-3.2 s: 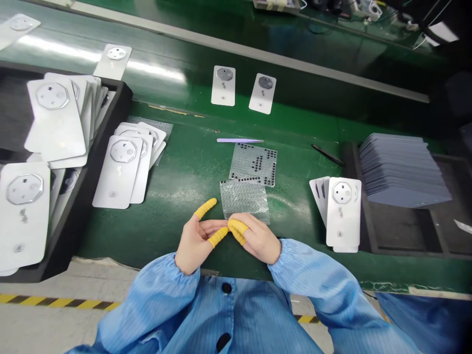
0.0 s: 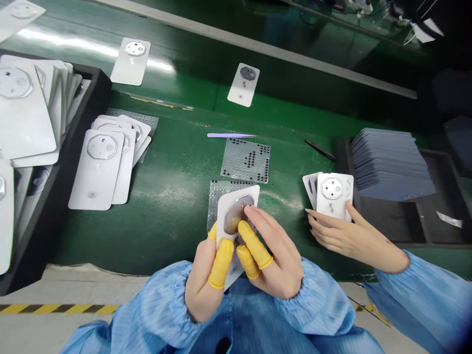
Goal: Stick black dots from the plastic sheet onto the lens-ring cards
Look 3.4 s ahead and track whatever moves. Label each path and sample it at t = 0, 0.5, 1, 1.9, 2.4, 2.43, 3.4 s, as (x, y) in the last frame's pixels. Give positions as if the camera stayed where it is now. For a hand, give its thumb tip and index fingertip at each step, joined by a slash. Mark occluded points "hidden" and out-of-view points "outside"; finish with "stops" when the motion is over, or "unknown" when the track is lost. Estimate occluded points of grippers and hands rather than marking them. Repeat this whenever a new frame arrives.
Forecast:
clear plastic sheet with black dots: (219, 194) (219, 194) (232, 205) (238, 226) (231, 233) (230, 233) (252, 216)
white lens-ring card: (236, 234) (223, 241) (218, 242) (211, 243) (200, 235) (196, 231) (222, 236)
right hand: (243, 254)/(237, 230) (252, 244)/(244, 222) (242, 224)/(233, 213) (234, 223)/(224, 211) (236, 205)/(231, 205) (237, 206)/(231, 205) (233, 246)/(209, 230)

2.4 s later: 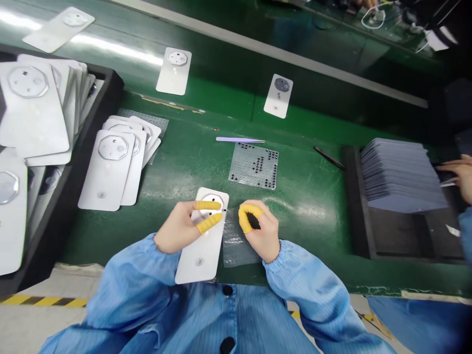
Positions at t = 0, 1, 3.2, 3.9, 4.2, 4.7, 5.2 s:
clear plastic sheet with black dots: (238, 241) (261, 225) (261, 225) (250, 250) (250, 275) (243, 267) (247, 250)
white lens-ring card: (202, 236) (231, 243) (319, 210) stops
white lens-ring card: (278, 95) (278, 95) hidden (221, 254) (227, 255) (226, 235) (201, 250)
left hand: (219, 215)/(219, 208) (230, 254)/(230, 222) unknown
right hand: (245, 212)/(240, 212) (243, 256)/(221, 240) (342, 207)/(354, 192) (263, 245)/(257, 236) (250, 249)/(240, 245) (244, 227)/(237, 226) (233, 236)/(225, 232)

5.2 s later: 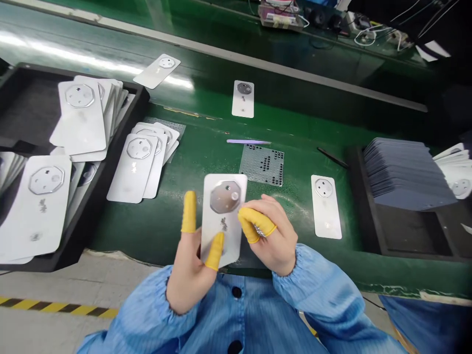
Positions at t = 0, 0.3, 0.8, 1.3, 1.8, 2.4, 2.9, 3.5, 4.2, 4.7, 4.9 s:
white lens-ring card: (223, 220) (231, 226) (238, 225) (238, 224) (240, 229) (243, 228) (240, 233) (241, 228) (247, 228) (242, 224) (241, 223)
left hand: (226, 241)/(202, 199) (239, 252)/(216, 208) (240, 250)/(228, 212) (238, 251)/(224, 213) (242, 244)/(230, 206) (250, 244)/(236, 203) (243, 240)/(237, 205) (240, 241)/(214, 201) (252, 249)/(234, 203) (247, 239)/(226, 198) (246, 236)/(224, 198)
right hand: (246, 220)/(240, 212) (243, 243)/(234, 224) (252, 242)/(242, 225) (248, 243)/(240, 217) (258, 239)/(250, 211) (252, 234)/(241, 205) (258, 239)/(249, 215) (276, 228)/(263, 210) (258, 214)/(256, 206) (262, 203)/(256, 204) (262, 202)/(257, 204)

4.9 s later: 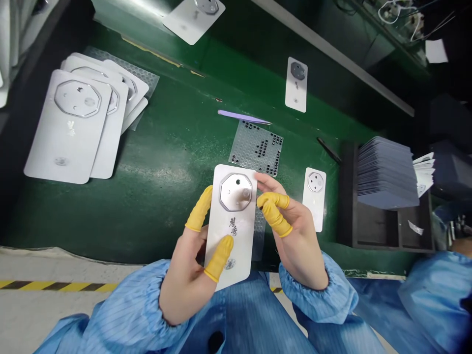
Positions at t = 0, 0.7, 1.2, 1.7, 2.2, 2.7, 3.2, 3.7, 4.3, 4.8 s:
clear plastic sheet with black dots: (259, 234) (259, 234) (259, 234) (259, 234) (259, 234) (259, 234) (259, 234) (259, 234) (248, 236) (239, 238)
white lens-ring card: (231, 226) (236, 224) (233, 221) (246, 237) (253, 240) (257, 244) (200, 292) (156, 311) hidden (172, 224)
white lens-ring card: (296, 85) (296, 85) (296, 85) (296, 85) (296, 85) (326, 93) (322, 98) (238, 60) (86, 116) (86, 116)
left hand: (235, 241)/(211, 190) (233, 248)/(220, 203) (238, 250)/(224, 205) (251, 249)/(233, 203) (270, 222)/(259, 214) (241, 188)/(257, 195) (156, 220)/(202, 193) (189, 256)/(182, 210) unknown
right hand: (261, 203)/(254, 204) (256, 238)/(241, 210) (248, 236)/(239, 206) (274, 210)/(292, 173) (272, 221)/(288, 190) (310, 101)/(334, 88) (324, 83)/(328, 86) (243, 67)/(249, 52) (143, 142)/(135, 125) (243, 225)/(235, 216)

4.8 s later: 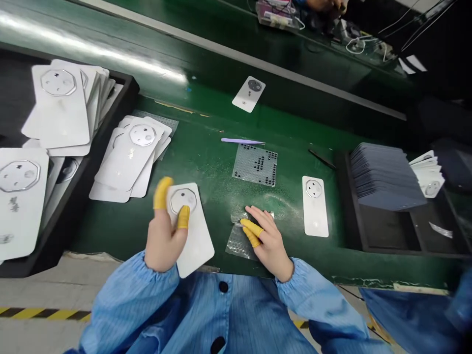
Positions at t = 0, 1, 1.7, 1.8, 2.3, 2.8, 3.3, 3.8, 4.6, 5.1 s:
clear plastic sheet with black dots: (243, 237) (254, 205) (255, 217) (273, 211) stops
white lens-ring card: (189, 229) (226, 247) (199, 230) (197, 231) (234, 236) (235, 242) (242, 238) (241, 238) (314, 208) (319, 205)
white lens-ring card: (249, 93) (249, 93) (249, 93) (249, 93) (249, 93) (249, 93) (249, 93) (249, 93) (297, 105) (279, 139)
left hand: (194, 210)/(188, 193) (243, 229)/(241, 228) (209, 220)/(207, 198) (204, 221)/(181, 182) (235, 244)/(239, 210) (241, 243)/(239, 206) (247, 221)/(252, 218) (248, 217)/(251, 218) (313, 111)/(308, 95) unknown
right hand: (248, 232)/(241, 222) (247, 226)/(239, 215) (248, 217)/(241, 211) (249, 217)/(244, 208) (244, 245)/(233, 223) (238, 242)/(232, 213) (262, 223)/(275, 190) (257, 225)/(267, 193) (327, 192)/(340, 180) (318, 206)/(326, 188)

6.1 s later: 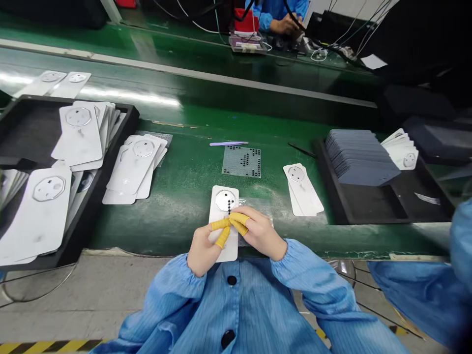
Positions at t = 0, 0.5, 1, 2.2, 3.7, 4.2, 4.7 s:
white lens-ring card: (223, 223) (227, 214) (211, 217) (215, 200) (209, 205) (199, 219) (216, 228)
left hand: (233, 231)/(234, 225) (232, 231)/(235, 221) (212, 233)/(198, 209) unknown
right hand: (237, 226)/(226, 219) (238, 220)/(230, 215) (234, 213)/(228, 206) (231, 242)/(225, 210) (230, 220)/(236, 193) (245, 226)/(238, 216) (237, 225)/(230, 216)

